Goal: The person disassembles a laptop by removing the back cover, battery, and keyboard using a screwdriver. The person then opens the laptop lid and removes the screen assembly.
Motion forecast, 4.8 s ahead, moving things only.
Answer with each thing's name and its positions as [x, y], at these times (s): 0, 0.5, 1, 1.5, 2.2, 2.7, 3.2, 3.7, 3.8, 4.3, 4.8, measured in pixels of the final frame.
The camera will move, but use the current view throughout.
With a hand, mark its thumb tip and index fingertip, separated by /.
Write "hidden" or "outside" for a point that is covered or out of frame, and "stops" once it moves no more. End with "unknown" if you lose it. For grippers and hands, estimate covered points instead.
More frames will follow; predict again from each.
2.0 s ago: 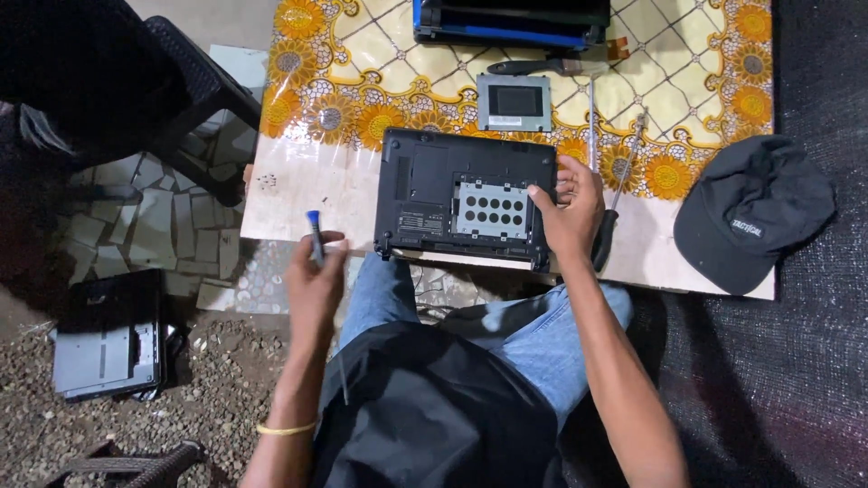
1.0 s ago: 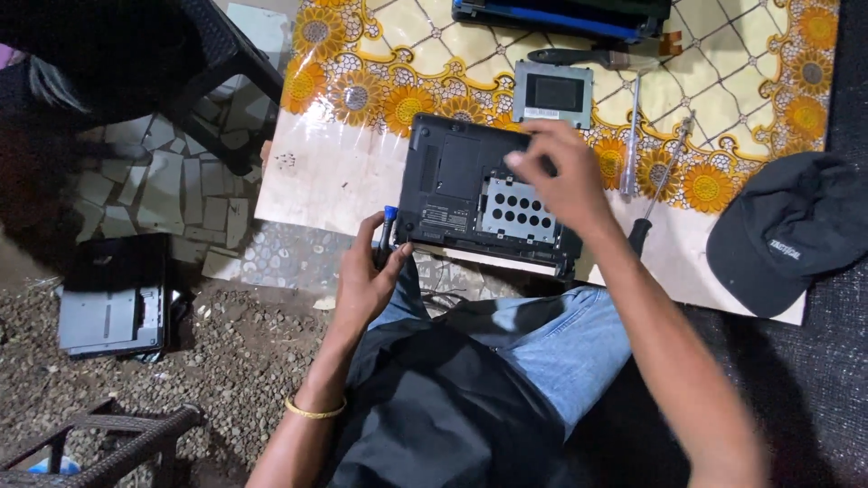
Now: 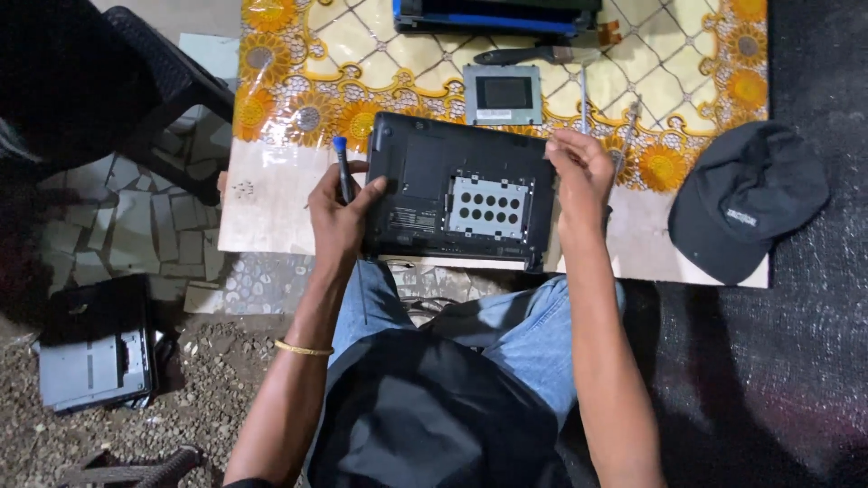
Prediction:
small dark laptop: [458, 190] [455, 192] [450, 173] [445, 169] [448, 177] [447, 179] [446, 176] [446, 170] [445, 171] [460, 163] [461, 206]
blue-capped screwdriver: [345, 174] [336, 188] [337, 160] [326, 151] [321, 147] [326, 148] [330, 149] [316, 156] [315, 159] [310, 160] [302, 242]
left hand: [397, 180]/[380, 166] [375, 190]/[359, 180] [375, 159]/[359, 163] [369, 157]/[356, 150] [355, 159]/[350, 135] [362, 157]/[356, 135] [365, 156]/[360, 135] [358, 164]/[351, 132] [356, 167]/[345, 133] [368, 174]/[349, 126] [366, 253]/[356, 217]
right hand: [546, 145]/[557, 129] [539, 146]/[556, 134] [557, 135]/[561, 126] [544, 186]/[546, 168] [550, 200]/[558, 168] [541, 201]/[547, 171] [531, 143]/[543, 127] [549, 113]/[556, 123] [548, 111]/[555, 124] [585, 126]/[587, 140] [568, 224]/[553, 173]

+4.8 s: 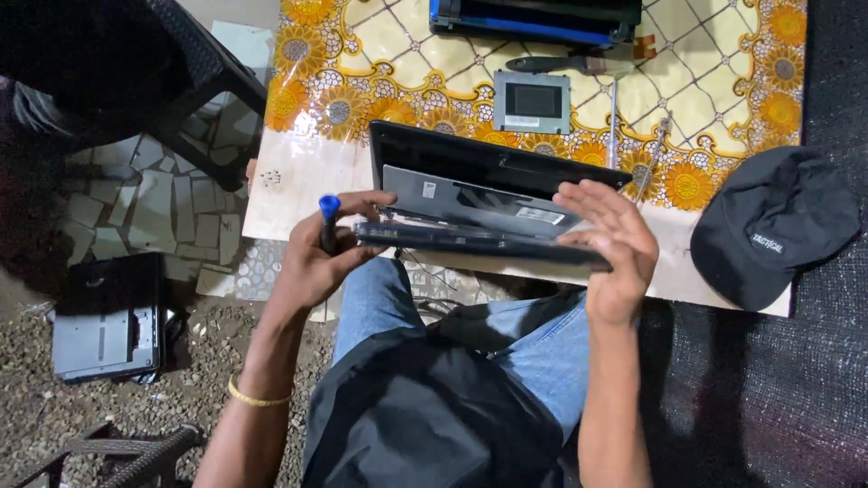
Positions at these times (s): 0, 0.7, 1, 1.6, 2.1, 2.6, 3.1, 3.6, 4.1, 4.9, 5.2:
small dark laptop: [488, 210] [483, 248] [473, 273] [474, 281] [476, 267] [478, 252] [473, 263] [468, 263] [475, 263] [484, 177] [487, 177]
blue-capped screwdriver: [328, 233] [339, 280] [342, 305] [344, 323] [348, 262] [360, 312] [264, 103] [268, 191] [345, 265] [369, 190] [372, 204]
black laptop keyboard: [472, 202] [477, 216] [473, 229] [467, 253] [473, 249] [474, 284] [297, 36] [343, 60] stops
left hand: [390, 249]/[383, 213] [388, 285]/[391, 269] [392, 304]/[394, 293] [380, 316]/[386, 298] [375, 275]/[380, 247] [354, 280]/[387, 269] [274, 96]/[277, 93] [312, 189]/[298, 182] [392, 270]/[380, 260] [405, 204]/[403, 178] [405, 211]/[395, 168]
right hand: [597, 236]/[584, 183] [585, 258]/[627, 197] [582, 265]/[558, 234] [590, 240]/[554, 226] [579, 212]/[593, 212] [580, 216]/[589, 214] [582, 223]/[582, 216] [574, 221]/[580, 221] [586, 248]/[554, 224] [633, 122]/[632, 134] [607, 95]/[622, 120]

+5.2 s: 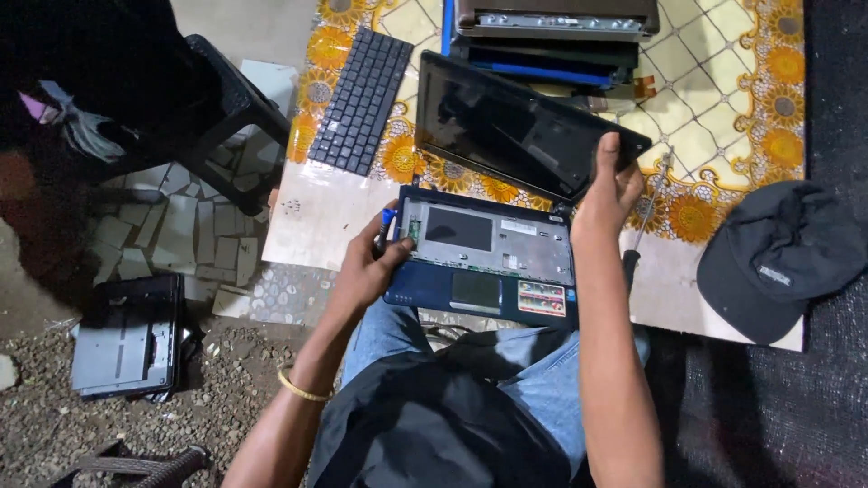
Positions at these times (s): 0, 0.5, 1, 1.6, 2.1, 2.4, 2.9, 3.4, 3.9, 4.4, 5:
small dark laptop: [491, 210] [488, 200] stops
blue-capped screwdriver: [382, 235] [380, 229] [387, 228] [387, 230] [388, 231] [385, 234] [385, 238] [371, 259] [391, 283] [389, 296] [386, 285]
left hand: [413, 242]/[404, 201] [400, 233]/[399, 195] [404, 235]/[399, 194] [402, 235]/[395, 194] [401, 233]/[395, 194] [404, 235]/[397, 214] [407, 237]/[391, 241] [404, 266]/[385, 249] [419, 308]/[400, 251] [405, 299]/[404, 266] [412, 305]/[405, 272]
right hand: [604, 135]/[621, 156] [606, 106]/[606, 124] [603, 92]/[601, 122] [601, 77]/[598, 110] [608, 83]/[604, 110] [604, 87]/[605, 116] [589, 88]/[583, 123] [598, 172]/[609, 173] [567, 217]/[573, 199] [550, 299]/[575, 275] [566, 301]/[564, 294]

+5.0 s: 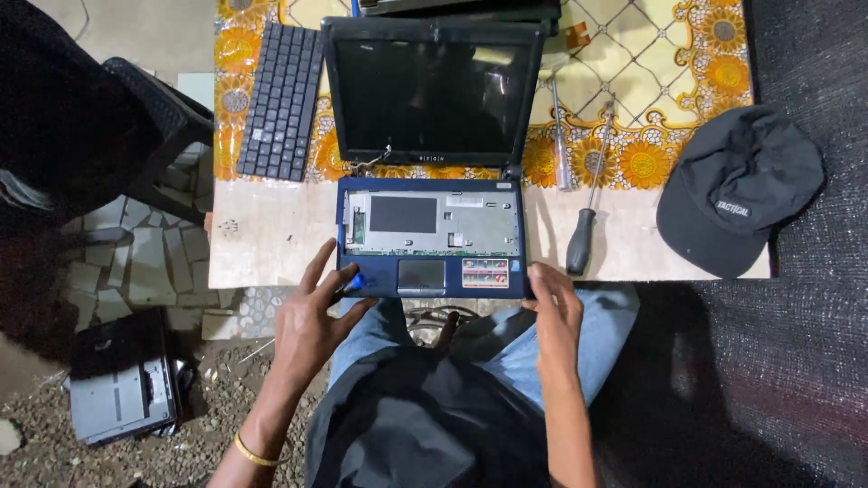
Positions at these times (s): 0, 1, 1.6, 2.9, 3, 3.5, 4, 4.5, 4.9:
blue-capped screwdriver: [342, 290] [472, 294] [473, 319] [272, 421] [276, 417] [306, 409] [288, 384] [285, 394] [282, 433]
left hand: [373, 305]/[359, 272] [472, 296]/[475, 266] [470, 296]/[476, 270] [288, 409]/[320, 387] [294, 408]/[325, 392] [327, 382]/[354, 370] [321, 340]/[352, 343] [314, 349]/[348, 351] [306, 397]/[341, 390]
right hand: [528, 273]/[528, 266] [517, 298]/[520, 270] [493, 291]/[521, 267] [511, 283]/[531, 254] [512, 282]/[533, 252] [524, 285]/[545, 249] [523, 285]/[547, 253] [528, 281]/[508, 247] [538, 263]/[520, 231]

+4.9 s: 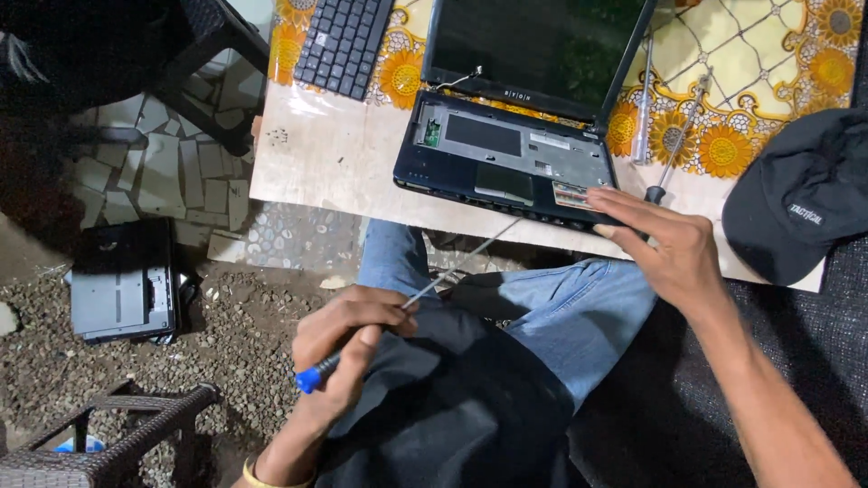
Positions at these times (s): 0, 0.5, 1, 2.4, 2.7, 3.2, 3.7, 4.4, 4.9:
small dark laptop: [513, 115] [518, 118] [519, 122] [524, 120] stops
blue-capped screwdriver: [340, 357] [355, 349] [328, 226] [326, 112] [319, 255] [371, 224] [391, 163] [443, 271] [519, 266]
left hand: [372, 324]/[400, 324] [389, 312]/[420, 313] [382, 213]/[420, 222] [396, 117]/[427, 144] [367, 219]/[402, 241] [411, 221]/[424, 229] [435, 176]/[448, 185] [492, 262]/[512, 267] [564, 250]/[573, 261]
right hand: [604, 233]/[595, 196] [624, 219]/[612, 185] [626, 218]/[612, 188] [625, 213]/[617, 181] [626, 205]/[622, 180] [628, 217]/[624, 188] [623, 222]/[623, 190] [615, 221]/[633, 179] [611, 224]/[637, 180]

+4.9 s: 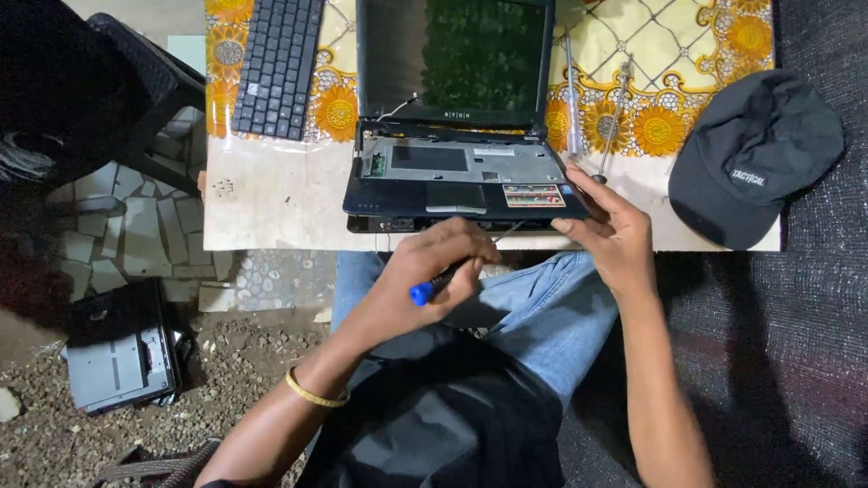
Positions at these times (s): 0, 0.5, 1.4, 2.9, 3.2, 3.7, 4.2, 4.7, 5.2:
small dark laptop: [457, 130] [458, 126] [458, 128] [453, 127] [447, 130] [445, 125] [457, 80] [452, 72] [451, 62]
blue-capped screwdriver: [445, 278] [484, 221] [361, 267] [177, 358] [327, 240] [296, 177] [300, 75] [309, 59] [314, 47]
left hand: [482, 256]/[498, 264] [529, 219]/[522, 233] [407, 241]/[428, 243] [211, 325]/[244, 304] [345, 233]/[331, 165] [348, 174]/[338, 137] [354, 80]/[347, 71] [358, 47]/[334, 78] [358, 33]/[341, 66]
right hand: [555, 219]/[571, 172] [551, 223]/[567, 190] [562, 198]/[583, 180] [567, 215]/[543, 182] [557, 231]/[571, 155] [559, 164]/[561, 155] [563, 68]/[562, 91] [503, 91]/[536, 65] [494, 86]/[564, 55]

